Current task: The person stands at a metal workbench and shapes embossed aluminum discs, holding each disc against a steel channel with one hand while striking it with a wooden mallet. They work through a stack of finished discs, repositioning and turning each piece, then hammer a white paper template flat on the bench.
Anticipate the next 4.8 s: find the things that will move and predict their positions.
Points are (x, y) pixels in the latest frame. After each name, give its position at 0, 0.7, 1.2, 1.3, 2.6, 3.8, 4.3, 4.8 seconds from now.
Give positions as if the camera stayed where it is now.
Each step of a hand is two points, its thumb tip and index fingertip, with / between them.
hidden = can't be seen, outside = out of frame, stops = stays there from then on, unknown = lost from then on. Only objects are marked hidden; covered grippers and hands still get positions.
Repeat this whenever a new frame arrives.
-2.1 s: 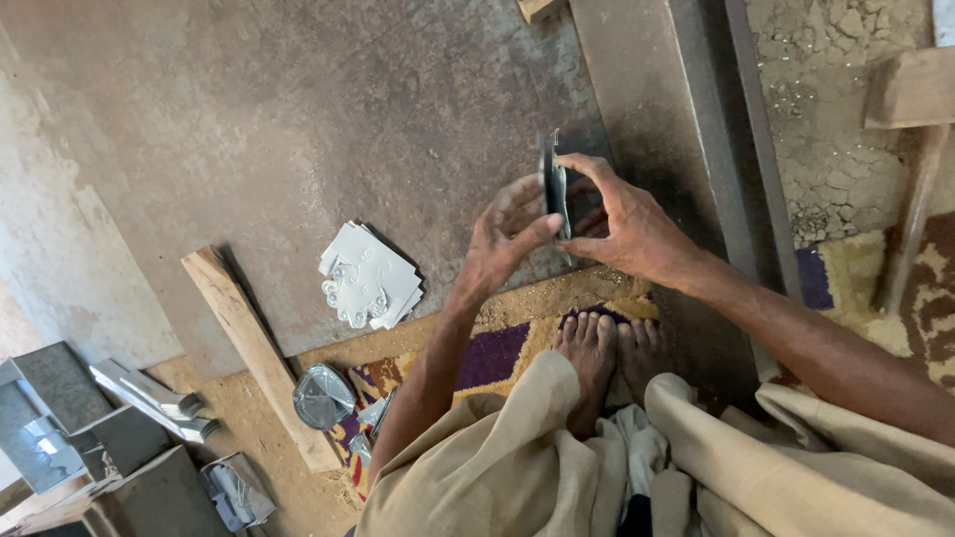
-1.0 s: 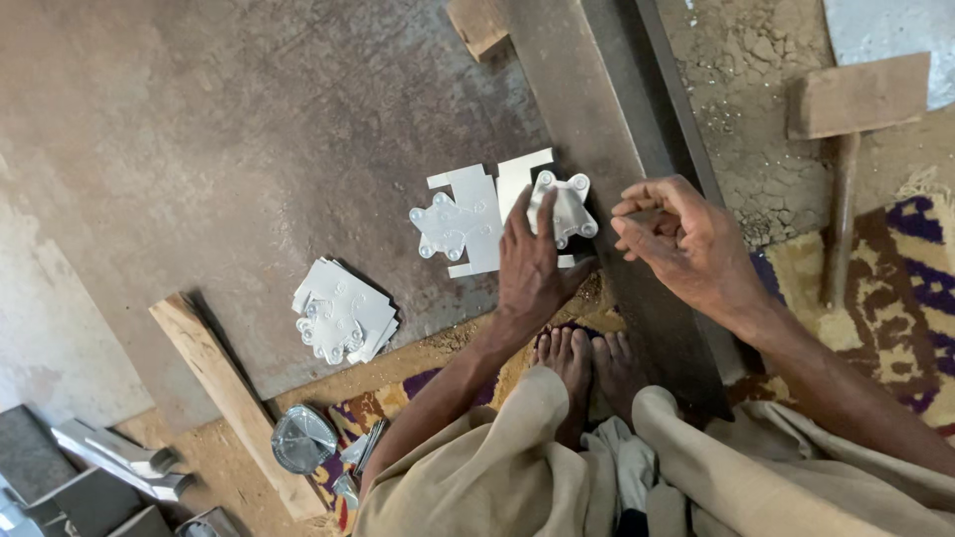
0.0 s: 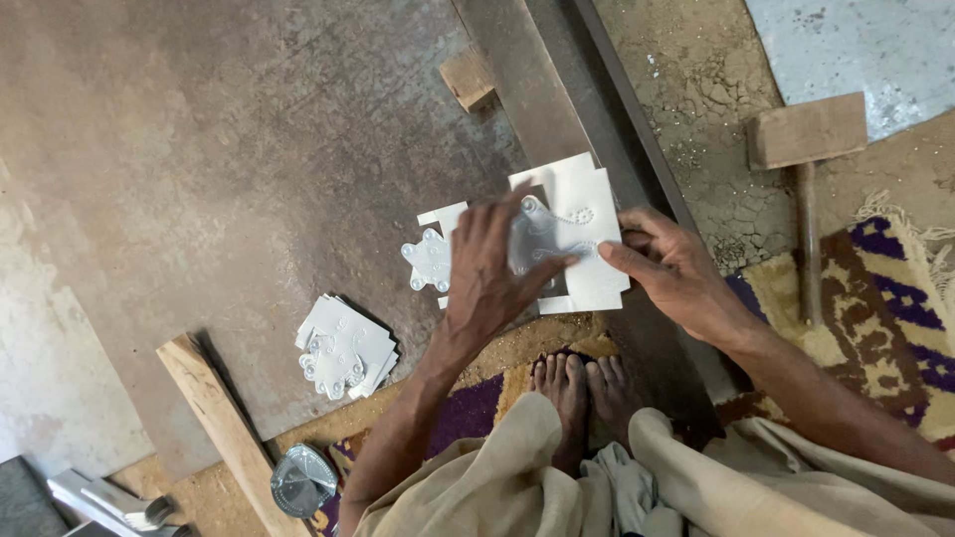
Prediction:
embossed notched metal sheet: (570, 236) (557, 145) stops
wooden mallet: (806, 164) (809, 163) (695, 85) (645, 96) (937, 279) (681, 19) (885, 39) (710, 142)
left hand: (571, 265)/(522, 183) (578, 197)/(533, 95) stops
right hand: (606, 250)/(597, 236) (799, 265)/(828, 267) (738, 174)/(724, 229) (703, 178)/(696, 229) (920, 255)/(861, 309) (750, 190)/(733, 217) (824, 185)/(778, 220) (744, 250)/(750, 291)

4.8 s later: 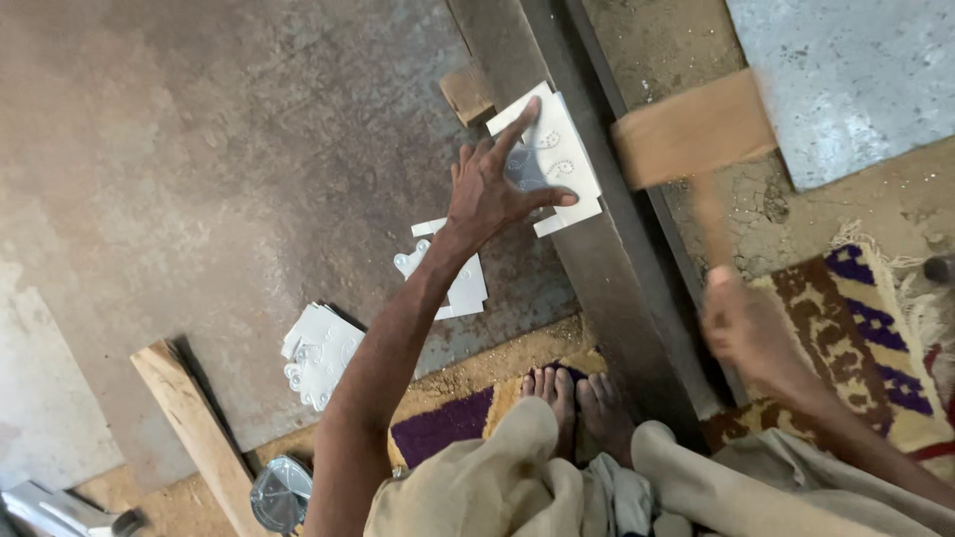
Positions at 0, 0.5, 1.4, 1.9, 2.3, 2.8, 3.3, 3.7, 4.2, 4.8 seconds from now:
wooden mallet: (700, 167) (712, 106) (657, 136) (881, 223) (659, 137) (894, 326) (743, 159) (681, 130) (719, 38) (764, 79)
left hand: (570, 215)/(533, 113) (570, 216)/(533, 112) (568, 209)/(531, 104) (569, 213)/(530, 107) (568, 209)/(530, 106) (570, 211)/(534, 106) (570, 213)/(534, 108) (569, 210)/(534, 106) (568, 212)/(535, 114) (570, 181)/(530, 102)
right hand: (729, 271)/(733, 309) (725, 231)/(711, 272) (686, 235)/(683, 269) (868, 213)/(796, 253) (679, 247)/(687, 276) (912, 304)/(838, 349) (724, 317)/(722, 342) (714, 261)/(708, 284) (734, 194)/(711, 235) (636, 335)/(640, 320)

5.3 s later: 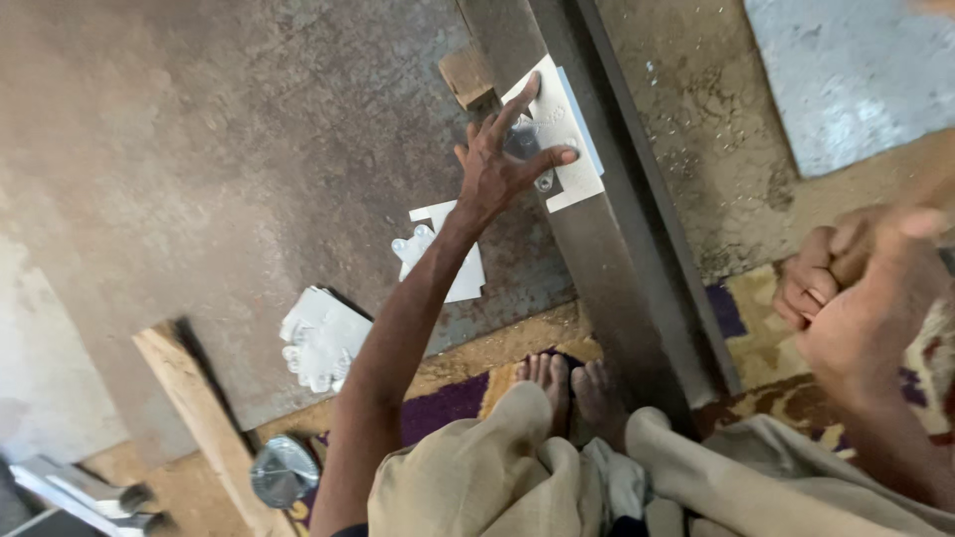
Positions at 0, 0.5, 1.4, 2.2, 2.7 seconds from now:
wooden mallet: (928, 182) (658, 84) (696, 106) (807, 19) (649, 91)
left hand: (570, 168)/(532, 88) (573, 172)/(537, 91) (576, 160)/(540, 77) (573, 158)/(538, 74) (567, 157)/(528, 66)
right hand: (850, 247)/(793, 277) (724, 182)/(707, 230) (742, 199)/(709, 231) (708, 166)/(708, 168) (714, 229)/(730, 222)

